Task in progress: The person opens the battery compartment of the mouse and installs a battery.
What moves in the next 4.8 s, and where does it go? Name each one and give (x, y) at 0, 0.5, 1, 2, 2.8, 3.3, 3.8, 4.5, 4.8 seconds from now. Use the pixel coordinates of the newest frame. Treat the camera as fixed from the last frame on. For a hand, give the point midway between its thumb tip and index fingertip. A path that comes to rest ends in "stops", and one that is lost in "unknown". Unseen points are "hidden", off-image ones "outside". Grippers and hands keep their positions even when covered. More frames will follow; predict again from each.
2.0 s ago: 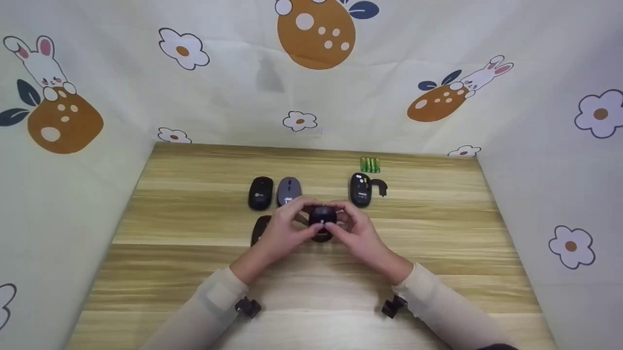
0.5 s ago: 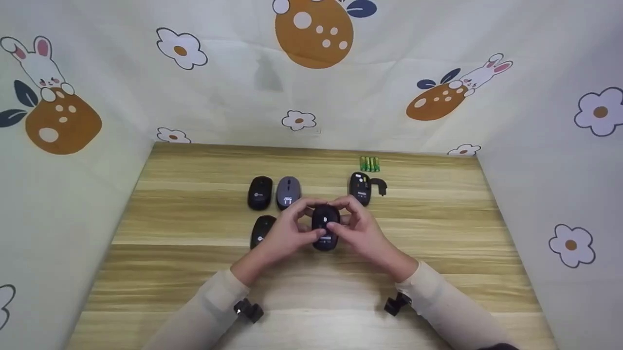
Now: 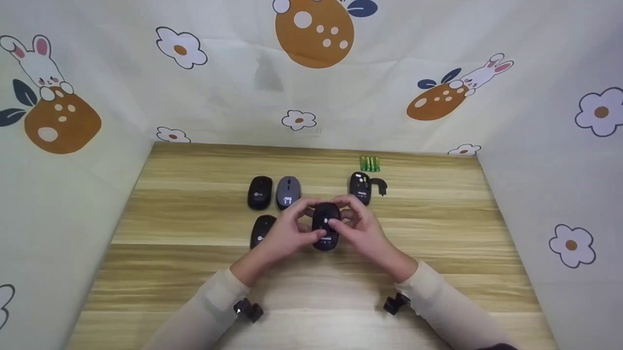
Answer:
black battery cover: (328, 209) (338, 201) (357, 187) (395, 178) (399, 183) stops
right hand: (326, 215) (336, 206) (357, 191) (394, 179) (396, 184) (395, 185) (395, 185) (395, 185) (395, 180)

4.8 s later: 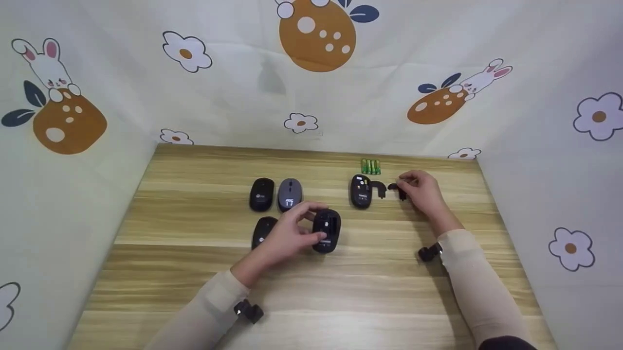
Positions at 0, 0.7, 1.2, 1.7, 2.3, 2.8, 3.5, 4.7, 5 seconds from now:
green battery: (379, 167) (379, 167) (379, 167) (378, 167) (385, 165) (386, 167) (393, 166) (366, 189) (357, 197)
right hand: (395, 183) (378, 168) (373, 168) (372, 168) (379, 169) (381, 170) (386, 170) (364, 189) (356, 196)

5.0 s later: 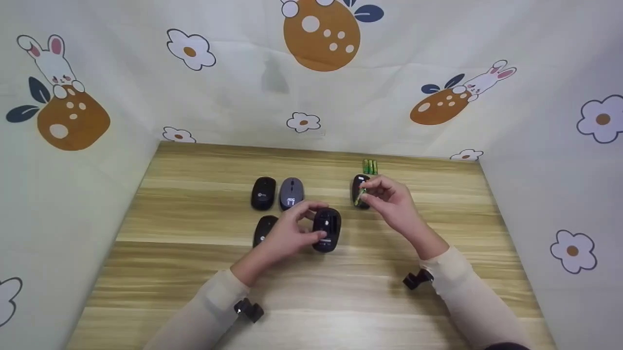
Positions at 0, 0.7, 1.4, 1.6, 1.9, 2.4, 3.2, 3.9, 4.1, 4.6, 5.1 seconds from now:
black wireless mouse: (326, 229) (328, 230) (328, 230) (329, 231) (330, 231) (332, 231) (334, 230) (333, 223) (335, 222) (335, 214) (337, 203)
green battery: (359, 196) (342, 213) (337, 221) (336, 223) (338, 224) (339, 225) (341, 225) (339, 215) (339, 214) (341, 206) (343, 196)
left hand: (322, 224) (324, 224) (325, 223) (325, 224) (327, 224) (329, 225) (330, 222) (327, 214) (328, 215) (329, 216) (331, 205)
right hand: (358, 196) (342, 212) (331, 221) (331, 221) (332, 218) (333, 217) (335, 216) (333, 227) (333, 225) (336, 217) (337, 206)

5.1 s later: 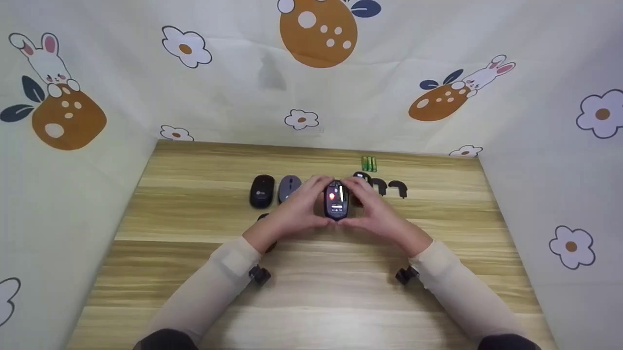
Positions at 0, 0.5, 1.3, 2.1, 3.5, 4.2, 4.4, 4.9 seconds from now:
black wireless mouse: (336, 200) (338, 189) stops
green battery: (342, 193) (343, 182) (344, 179) (345, 182) hidden (345, 182) stops
left hand: (329, 202) (334, 192) (335, 189) (337, 194) (299, 189) (282, 193) (283, 195) (284, 197)
right hand: (335, 203) (337, 192) (337, 190) (337, 193) (316, 198) (296, 197) (292, 198) (285, 198)

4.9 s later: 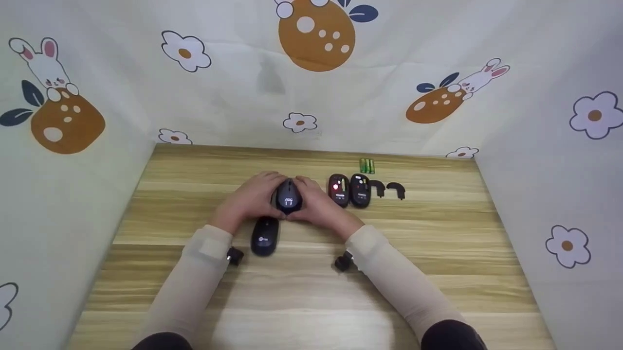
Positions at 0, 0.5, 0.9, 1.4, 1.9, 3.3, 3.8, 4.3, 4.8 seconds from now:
grey wireless mouse: (288, 196) (291, 195) (299, 196) (310, 201) (323, 207) (333, 208) (337, 213) (338, 215) (336, 219)
left hand: (283, 200) (287, 199) (293, 199) (303, 203) (314, 211) (327, 211) stops
right hand: (284, 201) (288, 199) (296, 200) (307, 204) (323, 213) (332, 213) (333, 211) (336, 205) (333, 211)

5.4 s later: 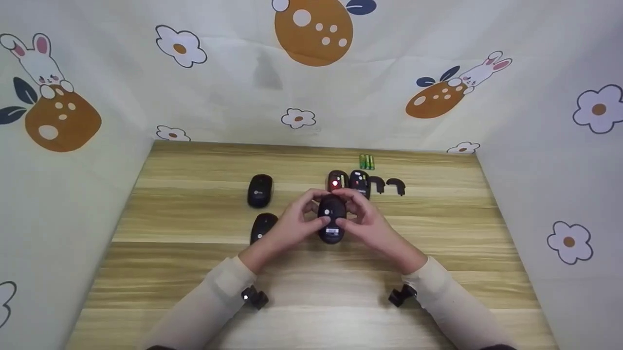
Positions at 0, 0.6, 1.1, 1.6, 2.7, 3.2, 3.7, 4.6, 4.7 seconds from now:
rounded black battery cover: (334, 202) (335, 205) (336, 201) (347, 193) (396, 177) (412, 175) (419, 179) stops
right hand: (330, 209) (331, 210) (333, 206) (344, 196) (394, 180) (410, 178) (416, 182) stops

